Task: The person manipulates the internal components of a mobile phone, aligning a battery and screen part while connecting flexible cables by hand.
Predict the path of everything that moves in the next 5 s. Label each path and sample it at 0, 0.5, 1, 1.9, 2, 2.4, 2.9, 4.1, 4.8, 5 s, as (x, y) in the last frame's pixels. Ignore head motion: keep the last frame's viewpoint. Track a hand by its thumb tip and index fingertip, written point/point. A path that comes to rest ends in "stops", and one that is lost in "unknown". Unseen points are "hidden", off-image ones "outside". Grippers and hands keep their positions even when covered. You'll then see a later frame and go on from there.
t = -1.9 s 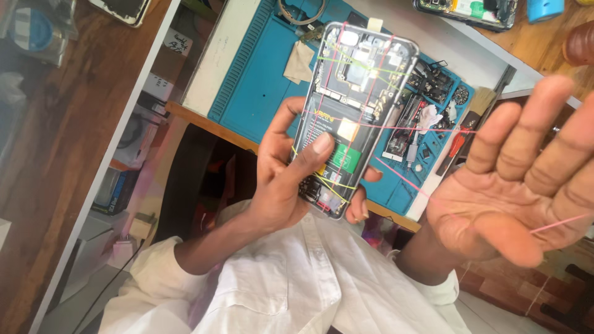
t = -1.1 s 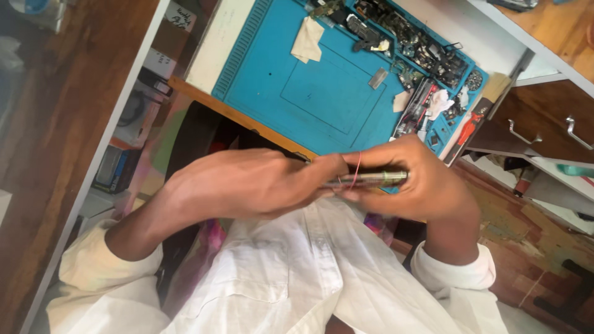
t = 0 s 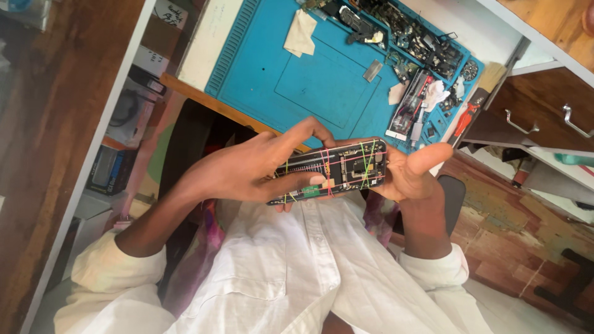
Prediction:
open phone with black battery and rubber bands: (325, 172) (309, 125) (316, 121) (313, 122) (314, 123) (313, 127) (319, 125) (326, 115) (337, 74) (331, 59)
pink rubber band: (328, 172) (317, 119) (323, 115) (321, 118) (322, 118) (322, 122) (326, 121) hidden hidden hidden
left hand: (318, 180)/(326, 143) (296, 120)/(298, 103) (291, 98)/(293, 99) (280, 89)/(291, 97) (282, 81)/(295, 93) (285, 93)/(293, 103) (288, 93)/(293, 100) (306, 95)/(298, 84) (311, 94)/(302, 54) (297, 74)/(295, 52)
right hand: (443, 150)/(338, 148) (429, 121)/(395, 80) (340, 139)/(377, 78) (335, 148)/(375, 87) (335, 149)/(375, 91) (338, 156)/(379, 102) (346, 147)/(382, 101) (332, 152)/(376, 85) (319, 114)/(352, 56) (317, 107)/(363, 32)

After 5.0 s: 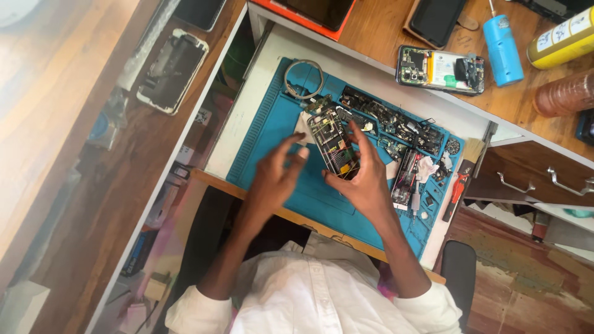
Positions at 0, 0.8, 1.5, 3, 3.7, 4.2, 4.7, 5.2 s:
open phone with black battery and rubber bands: (333, 143) (315, 140) (339, 141) stops
red screen packet: (311, 20) (323, 31) (360, 105) (379, 152) (320, 151) (259, 61) (311, 120) (365, 181)
replacement screen with black front and green back: hidden hidden hidden hidden (345, 187) (385, 174) (393, 198) (370, 173)
black smartphone: (316, 9) (324, 7) (351, 90) outside hidden hidden hidden hidden
left hand: (307, 152)/(303, 135) (301, 40)/outside (346, 125)/(341, 75) (314, 53)/(311, 14) (331, 174)/(340, 125) (235, 50)/(236, 29) unknown
right hand: (325, 174)/(353, 117) (316, 172)/(315, 117) (359, 126)/(353, 95) (416, 168)/(404, 149) (362, 183)/(345, 168) (399, 198)/(406, 184) (389, 232)/(392, 236) (385, 199)/(385, 188)

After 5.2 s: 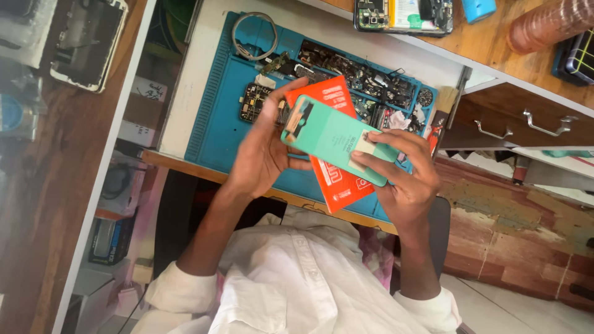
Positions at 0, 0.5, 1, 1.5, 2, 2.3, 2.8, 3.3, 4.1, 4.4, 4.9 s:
open phone with black battery and rubber bands: (260, 104) (260, 104) (260, 104) (284, 108) (285, 53) outside outside outside outside stops
red screen packet: (334, 148) (333, 120) (386, 118) (389, 110) (385, 109) (384, 107) (383, 104) (374, 101) stops
replacement screen with black front and green back: (340, 139) (342, 135) (401, 122) (400, 115) (395, 114) (394, 113) (392, 109) (386, 108) stops
open phone with white and yellow battery: (403, 13) (403, 13) (403, 13) (403, 13) (403, 13) (403, 13) (403, 13) (403, 13) (372, 27) (356, 35) (361, 40)
left hand: (281, 111)/(302, 89) (325, 140)/(281, 98) (292, 136)/(278, 91) (273, 135)/(270, 84) (282, 96)/(257, 38) outside outside outside (353, 59)/(346, 38) (348, 52)/(341, 38) (353, 64)/(331, 10)
right hand: (359, 165)/(356, 154) (387, 174)/(418, 122) (425, 136)/(421, 128) (421, 127)/(421, 125) (415, 125)/(421, 129) (412, 126)/(425, 125) (410, 122)/(426, 122) (404, 89)/(440, 61) (389, 62)/(396, 7) (368, 68)/(381, 16) (375, 74)/(386, 20)

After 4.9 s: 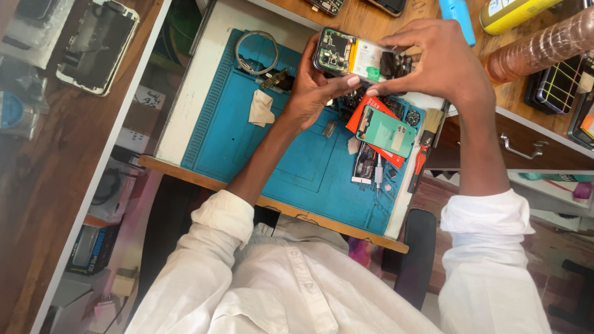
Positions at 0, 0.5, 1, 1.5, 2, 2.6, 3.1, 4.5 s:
open phone with white and yellow battery: (362, 60) (260, 118) (252, 135) (257, 140) (261, 136) (259, 134) (256, 136) (202, 143)
small black speaker module: hidden (296, 128) (281, 140) (290, 144) (329, 166) (303, 176) (301, 181) hidden
left hand: (353, 83)/(332, 30) (255, 144)/(246, 81) (246, 162)/(234, 110) (249, 163)/(240, 111) (294, 168)/(298, 128) (293, 162)/(300, 127) (293, 162)/(301, 125) (223, 156)/(191, 118)
right hand: (375, 94)/(386, 41) (275, 152)/(288, 107) (266, 162)/(270, 121) (288, 133)/(284, 124) (338, 150)/(327, 143) (311, 162)/(301, 145) (318, 168)/(299, 145) (302, 140)/(293, 129)

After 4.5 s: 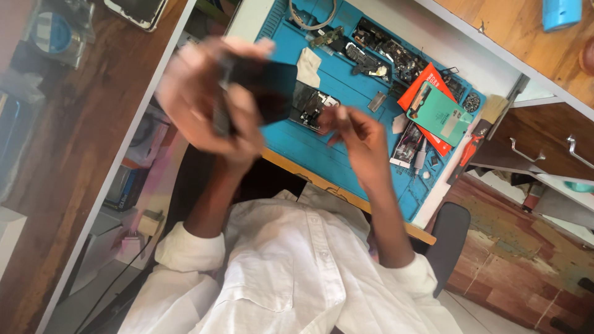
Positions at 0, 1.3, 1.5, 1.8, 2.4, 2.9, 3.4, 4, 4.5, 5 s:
replacement screen with black front and green back: (440, 113) (440, 113) (440, 113) (438, 113) (442, 113) (429, 140) (422, 160) (428, 173) (369, 144) (413, 124)
open phone with white and yellow battery: (255, 93) (327, 119) (313, 113) (316, 126) (322, 140) (343, 95) (334, 107) (370, 176) (359, 213) (308, 145)
left hand: (270, 113)/(246, 63) (320, 99)/(320, 67) (306, 96)/(308, 67) (321, 109)/(320, 87) (339, 132)/(347, 130) (411, 148)/(387, 116) (394, 150)/(392, 132) (388, 189)/(405, 119) (343, 220)/(375, 177) (319, 148)/(302, 98)
right hand: (343, 113)/(334, 100) (340, 177)/(359, 91) (350, 154)/(360, 106) (432, 116)/(453, 91) (435, 118)/(450, 106) (427, 147)/(431, 126) (417, 172)/(422, 147) (429, 154)/(406, 149) (391, 167)/(371, 149) (403, 175)/(410, 124)

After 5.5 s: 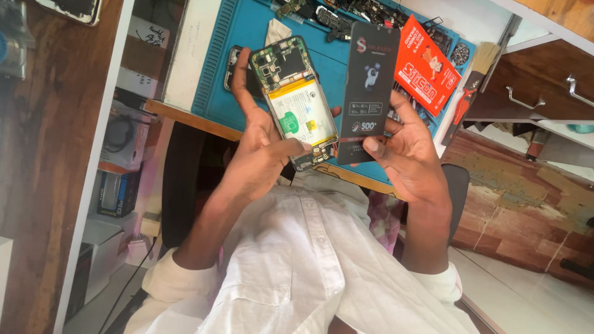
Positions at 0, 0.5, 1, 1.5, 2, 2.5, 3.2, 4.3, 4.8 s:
replacement screen with black front and green back: (368, 93) (371, 92) (380, 83) (379, 84) (381, 82) (380, 84) (377, 82) stops
open phone with white and yellow battery: (294, 104) (307, 90) (315, 84) (317, 84) (318, 87) (314, 87) (313, 87) (308, 87) (304, 84)
left hand: (307, 148)/(240, 51) (308, 143)/(269, 46) (324, 145)/(284, 56) (332, 145)/(292, 56) (333, 144)/(296, 58) (332, 145)/(293, 57) (330, 146)/(288, 56) (327, 142)/(280, 65) (323, 142)/(276, 58)
right hand: (365, 143)/(371, 88) (376, 138)/(381, 82) (378, 137)/(390, 76) (374, 135)/(388, 80) (374, 135)/(390, 81) (372, 135)/(390, 81) (369, 135)/(388, 79) (366, 136)/(395, 75) (366, 133)/(395, 74)

